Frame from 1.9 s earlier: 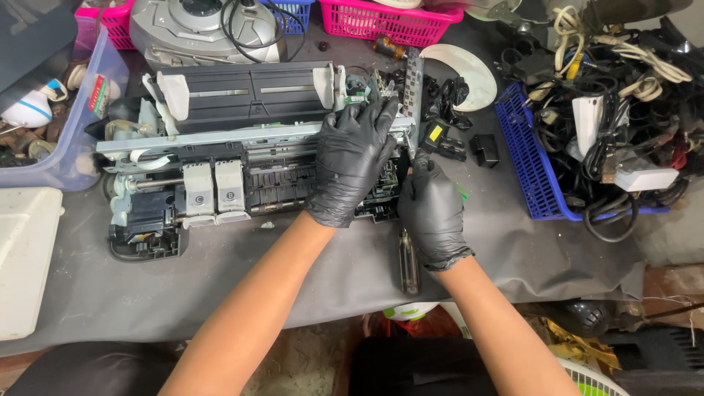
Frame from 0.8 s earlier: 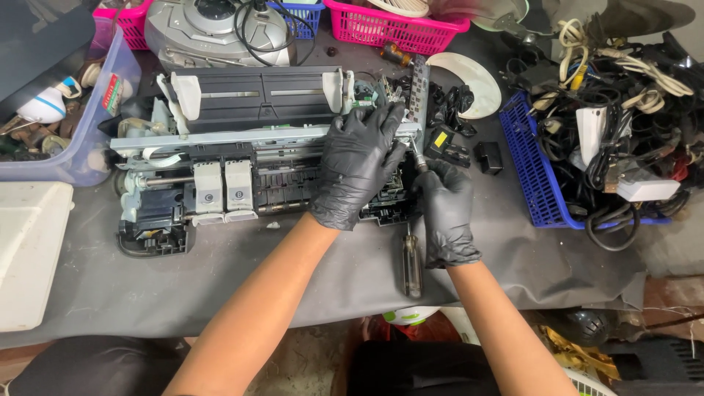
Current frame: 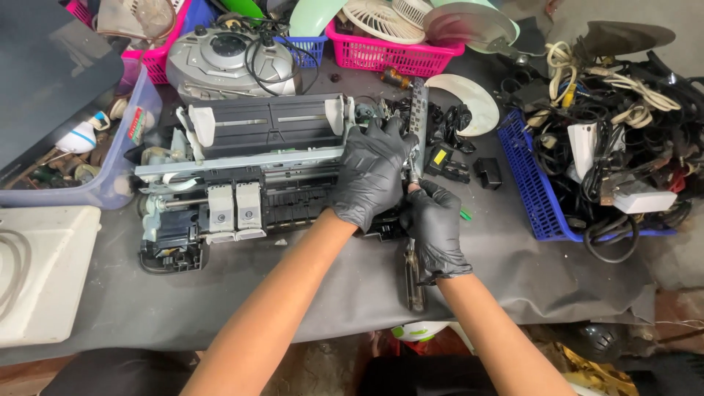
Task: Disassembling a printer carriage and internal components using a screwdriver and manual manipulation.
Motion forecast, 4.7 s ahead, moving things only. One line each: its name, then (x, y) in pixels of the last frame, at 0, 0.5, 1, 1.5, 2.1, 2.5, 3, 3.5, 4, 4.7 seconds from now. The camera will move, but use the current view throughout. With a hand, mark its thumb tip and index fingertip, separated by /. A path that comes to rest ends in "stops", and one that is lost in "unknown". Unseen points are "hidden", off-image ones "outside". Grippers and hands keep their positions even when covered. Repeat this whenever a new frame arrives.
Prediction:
orange and black screwdriver: (416, 183) (416, 179) (418, 178) (413, 180) (418, 176) (397, 181) (379, 188) (377, 184) (373, 183) (372, 185)
left hand: (397, 179)/(409, 148) (392, 180)/(408, 143) (389, 180)/(403, 145) (392, 180)/(407, 143) (372, 172)/(398, 124) (340, 175)/(341, 141) (333, 176)/(332, 149) (344, 155)/(331, 137) (342, 172)/(340, 138) (337, 171)/(341, 140)
right hand: (410, 188)/(406, 187) (411, 185)/(409, 184) (417, 183)/(416, 181) (413, 187)/(411, 181) (419, 184)/(414, 188) (398, 192)/(393, 190) (375, 192)/(376, 187) (375, 190)/(375, 184) (366, 187)/(367, 181) (366, 190)/(366, 185)

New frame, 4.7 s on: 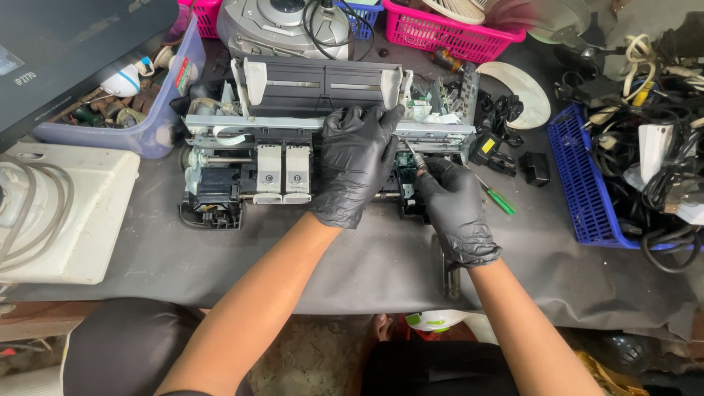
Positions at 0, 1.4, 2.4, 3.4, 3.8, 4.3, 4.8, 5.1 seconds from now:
orange and black screwdriver: (421, 164) (418, 164) (409, 163) (412, 157) (414, 156) (410, 155) (435, 162) (495, 165)
left hand: (393, 142)/(404, 109) (393, 137)/(399, 114) (404, 137)/(386, 116) (390, 137)/(390, 123) (394, 135)/(384, 120) (392, 136)/(387, 116) (394, 141)/(397, 114) (403, 151)/(402, 104)
right hand: (416, 168)/(414, 163) (414, 171)/(413, 163) (405, 164)/(408, 155) (406, 159)/(410, 149) (409, 157)/(411, 151) (403, 171)/(409, 172) (433, 173)/(433, 177) (494, 178)/(496, 157)

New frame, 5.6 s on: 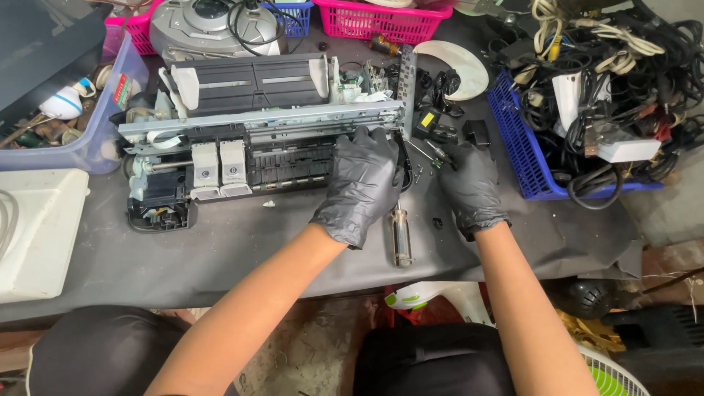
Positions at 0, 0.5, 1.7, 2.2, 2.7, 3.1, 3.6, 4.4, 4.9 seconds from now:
orange and black screwdriver: (444, 156) (460, 159) stops
printer carriage with two grey cartridge covers: (219, 165) (219, 165) (219, 165) (219, 165) (203, 159) (214, 160) stops
left hand: (394, 178)/(386, 150) (402, 166)/(404, 159) (236, 136)/(234, 133) (232, 136)/(234, 134) (199, 178)/(187, 112) (212, 194)/(201, 130) (212, 198)/(190, 137) (219, 198)/(201, 142) (217, 199)/(197, 141)
right hand: (445, 163)/(439, 147) (376, 136)/(384, 104) (246, 136)/(250, 112) (224, 135)/(213, 126) (213, 190)/(205, 140) (220, 183)/(202, 146) (231, 175)/(215, 149) (222, 165)/(212, 155) (239, 163)/(243, 149)

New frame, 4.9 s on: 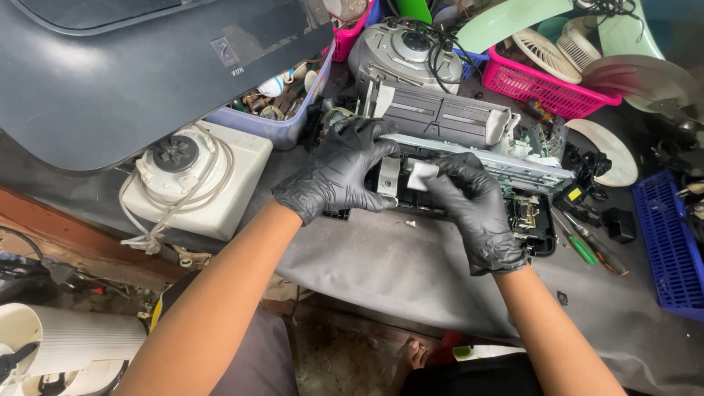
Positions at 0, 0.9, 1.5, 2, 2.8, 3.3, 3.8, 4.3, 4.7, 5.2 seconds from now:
printer carriage with two grey cartridge covers: (400, 180) (400, 181) (400, 182) (399, 180) (400, 178) (395, 181) (407, 185) (397, 185) (360, 180) (364, 173)
left hand: (392, 212)/(393, 157) (391, 211)/(395, 156) (393, 210)/(399, 152) (392, 211)/(396, 153) (388, 197)/(382, 152) (353, 129)/(360, 126) (352, 121)/(360, 127) (339, 119)/(340, 114) (340, 119)/(343, 111) (337, 117)/(331, 111)
right hand: (422, 187)/(430, 177) (400, 185)/(420, 182) (396, 181)/(413, 181) (400, 186)/(417, 180) (393, 208)/(406, 139) (371, 202)/(373, 154) (393, 204)/(390, 177) (373, 202)/(370, 173) (335, 202)/(341, 162) (375, 202)/(377, 156)

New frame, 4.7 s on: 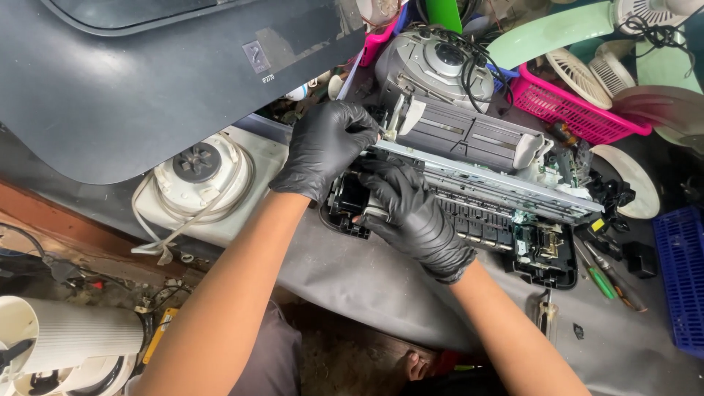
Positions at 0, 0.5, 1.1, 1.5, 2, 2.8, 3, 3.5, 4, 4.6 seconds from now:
printer carriage with two grey cartridge covers: (387, 199) (394, 194) (376, 188) (372, 194) (431, 209) (447, 210) (440, 209) (434, 208) stops
left hand: (373, 136)/(376, 128) (371, 135)/(365, 127) (361, 127)/(358, 125) (363, 136)/(360, 131) (366, 139)/(363, 132) (347, 153)/(369, 127) (350, 151)/(368, 128) (343, 146)/(350, 137) (341, 140)/(337, 142) (352, 144)/(354, 125)
right hand: (359, 221)/(369, 180) (403, 225)/(408, 177) (379, 220)/(390, 172) (355, 218)/(350, 189) (401, 217)/(405, 211) (426, 207)/(427, 211) (413, 207)/(419, 206) (408, 204)/(414, 201) stops

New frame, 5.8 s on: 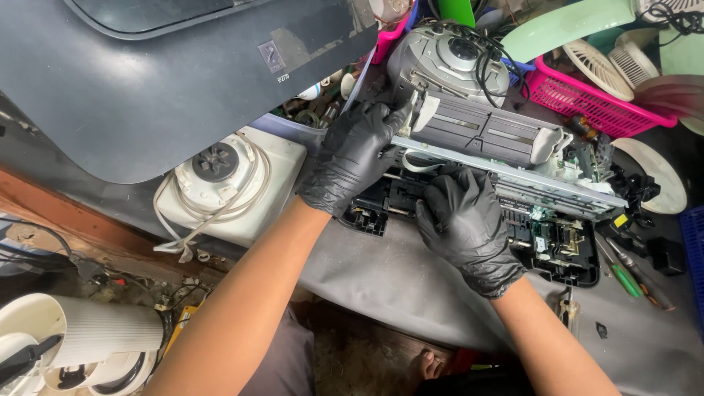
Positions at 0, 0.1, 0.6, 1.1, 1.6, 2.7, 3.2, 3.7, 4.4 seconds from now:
printer carriage with two grey cartridge covers: (449, 201) (449, 201) (448, 201) (448, 202) (452, 201) (463, 204) (472, 208) stops
left hand: (401, 150)/(403, 120) (400, 147)/(402, 116) (391, 147)/(390, 120) (391, 148)/(389, 113) (445, 176)/(459, 120) (464, 212)/(488, 158) (492, 204)/(534, 157) (492, 219)/(502, 159) (486, 242)/(505, 153)
right hand: (423, 208)/(433, 203) (423, 208)/(433, 203) (421, 209)/(433, 201) (420, 212)/(429, 202) (440, 197)/(444, 194) (455, 191)/(477, 154) (483, 186)/(514, 155) (502, 175)/(500, 161) (515, 179)/(504, 159)

